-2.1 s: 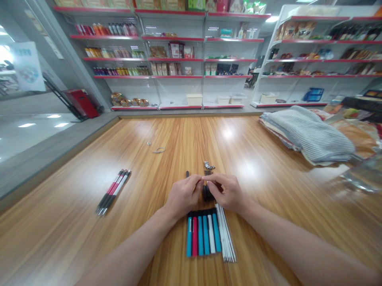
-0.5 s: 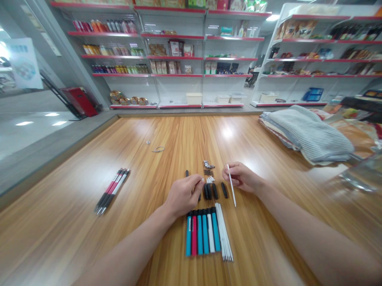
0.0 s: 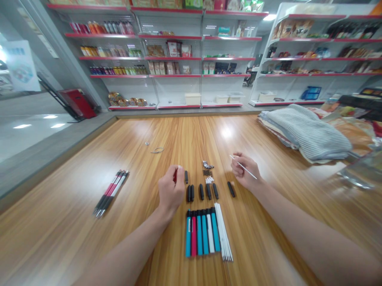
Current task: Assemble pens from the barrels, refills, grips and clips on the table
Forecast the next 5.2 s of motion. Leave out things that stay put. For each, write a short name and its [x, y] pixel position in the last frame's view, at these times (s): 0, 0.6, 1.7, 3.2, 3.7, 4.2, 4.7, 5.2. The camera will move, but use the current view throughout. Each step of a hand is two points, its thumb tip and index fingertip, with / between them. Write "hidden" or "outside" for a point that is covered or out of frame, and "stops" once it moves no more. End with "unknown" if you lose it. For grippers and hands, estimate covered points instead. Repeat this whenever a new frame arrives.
red pen barrel: [175, 176] hidden [193, 187] [178, 176] [184, 181] stops
white pen refill: [244, 168] [237, 184] [182, 125] [212, 133] [209, 148] [204, 176] [203, 182] [202, 189]
left hand: [183, 171]/[185, 176] [196, 178]/[195, 185] [203, 184]/[201, 191] [183, 170]/[183, 180] [194, 177]/[192, 185] [199, 182]/[199, 187] [198, 182]/[197, 188] [193, 175]/[190, 185]
right hand: [235, 160]/[235, 155] [222, 177]/[219, 172] [218, 173]/[215, 172] [210, 134]/[212, 132] [226, 158]/[224, 158] [209, 176]/[208, 178] [208, 180]/[199, 181] [213, 182]/[206, 179]

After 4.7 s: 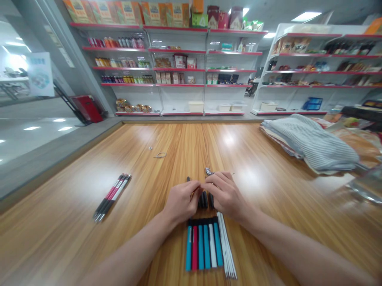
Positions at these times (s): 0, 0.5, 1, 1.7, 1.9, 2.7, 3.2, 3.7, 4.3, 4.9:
left hand: [201, 189]/[199, 195] [195, 182]/[192, 192] [194, 182]/[192, 192] [197, 186]/[195, 195] [198, 186]/[195, 195] [198, 186]/[195, 195] [200, 188]/[198, 197] stops
right hand: [211, 187]/[202, 187] [216, 189]/[209, 186] [217, 186]/[212, 184] [210, 192]/[208, 192] [209, 193]/[207, 193] [207, 189]/[207, 191] [215, 184]/[214, 185] [213, 185]/[211, 186] [214, 184]/[211, 187] [212, 184]/[207, 186]

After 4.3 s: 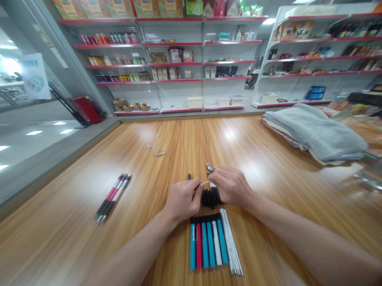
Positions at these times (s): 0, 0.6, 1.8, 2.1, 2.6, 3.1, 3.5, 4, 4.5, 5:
right hand: [215, 181]/[213, 183] [214, 180]/[209, 183] [216, 178]/[217, 180] [213, 183]/[216, 187] [214, 181]/[217, 186] [221, 173]/[218, 173] [217, 175]/[218, 176] [217, 175]/[217, 175] [221, 174]/[222, 176] [217, 175]/[215, 179]

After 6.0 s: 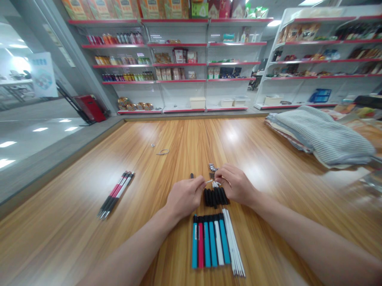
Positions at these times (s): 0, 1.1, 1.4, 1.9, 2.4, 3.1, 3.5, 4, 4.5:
white pen refill: [208, 183] [203, 175] [201, 173] [201, 173] [203, 176] hidden hidden hidden hidden
small pen spring: [213, 180] [206, 173] [204, 170] [204, 170] [206, 174] hidden hidden hidden hidden
black pen grip: [207, 197] [207, 197] [204, 200] [209, 185] [215, 172] [210, 179] [207, 184] [208, 182] [210, 185]
left hand: [204, 185]/[202, 189] [200, 179]/[199, 185] [199, 177]/[197, 183] [199, 177]/[197, 184] [200, 180]/[199, 186] [204, 183]/[204, 187] [203, 187]/[206, 179] [205, 186]/[205, 186] [207, 187]/[206, 191]
right hand: [219, 177]/[217, 181] [213, 193]/[206, 188] [210, 200]/[204, 200] [204, 201]/[202, 202] [220, 173]/[214, 171] [216, 179]/[209, 179] [209, 186]/[208, 184] [214, 183]/[210, 181] [214, 179]/[220, 189]

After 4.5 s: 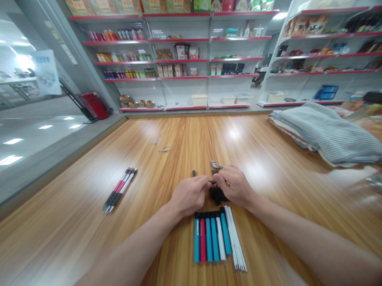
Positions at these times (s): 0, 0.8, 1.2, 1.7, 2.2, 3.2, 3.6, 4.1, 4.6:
silver pen tip: hidden [219, 168] [218, 168] [220, 167] [219, 169] [214, 176] [215, 177] [215, 175] hidden
left hand: [209, 184]/[208, 189] [208, 179]/[205, 187] [209, 180]/[204, 189] [209, 180]/[206, 188] [211, 182]/[207, 189] [210, 180]/[208, 183] [211, 182]/[211, 183] [207, 182]/[210, 179] [209, 183]/[213, 179]
right hand: [216, 176]/[222, 186] [225, 166]/[223, 168] [223, 167]/[220, 166] [225, 167]/[222, 166] [228, 169]/[226, 170] [218, 174]/[216, 174] [218, 178]/[213, 176] [218, 174]/[215, 177] [217, 177]/[221, 185]

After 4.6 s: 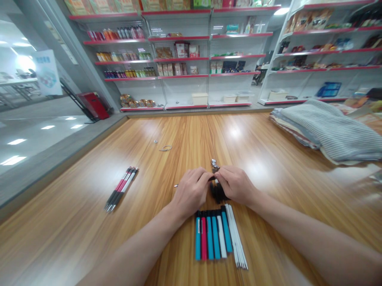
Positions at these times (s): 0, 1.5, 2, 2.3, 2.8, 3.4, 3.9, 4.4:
red pen barrel: hidden [207, 181] [203, 166] [202, 161] [199, 175] [200, 179] stops
silver pen tip: hidden hidden hidden hidden [215, 200] [210, 212] stops
black pen grip: [212, 178] [211, 181] [217, 167] [220, 164] [209, 191] [207, 201] stops
left hand: [210, 181]/[214, 178] [209, 183]/[212, 182] [208, 180]/[209, 173] [194, 167]/[184, 161] [193, 164]/[188, 157] [199, 167]/[196, 161] stops
right hand: [218, 176]/[222, 183] [217, 178]/[223, 186] [226, 165]/[230, 177] [230, 162]/[232, 175] [219, 180]/[221, 188] [213, 211]/[200, 193] [212, 215]/[199, 193] [212, 215]/[200, 194]

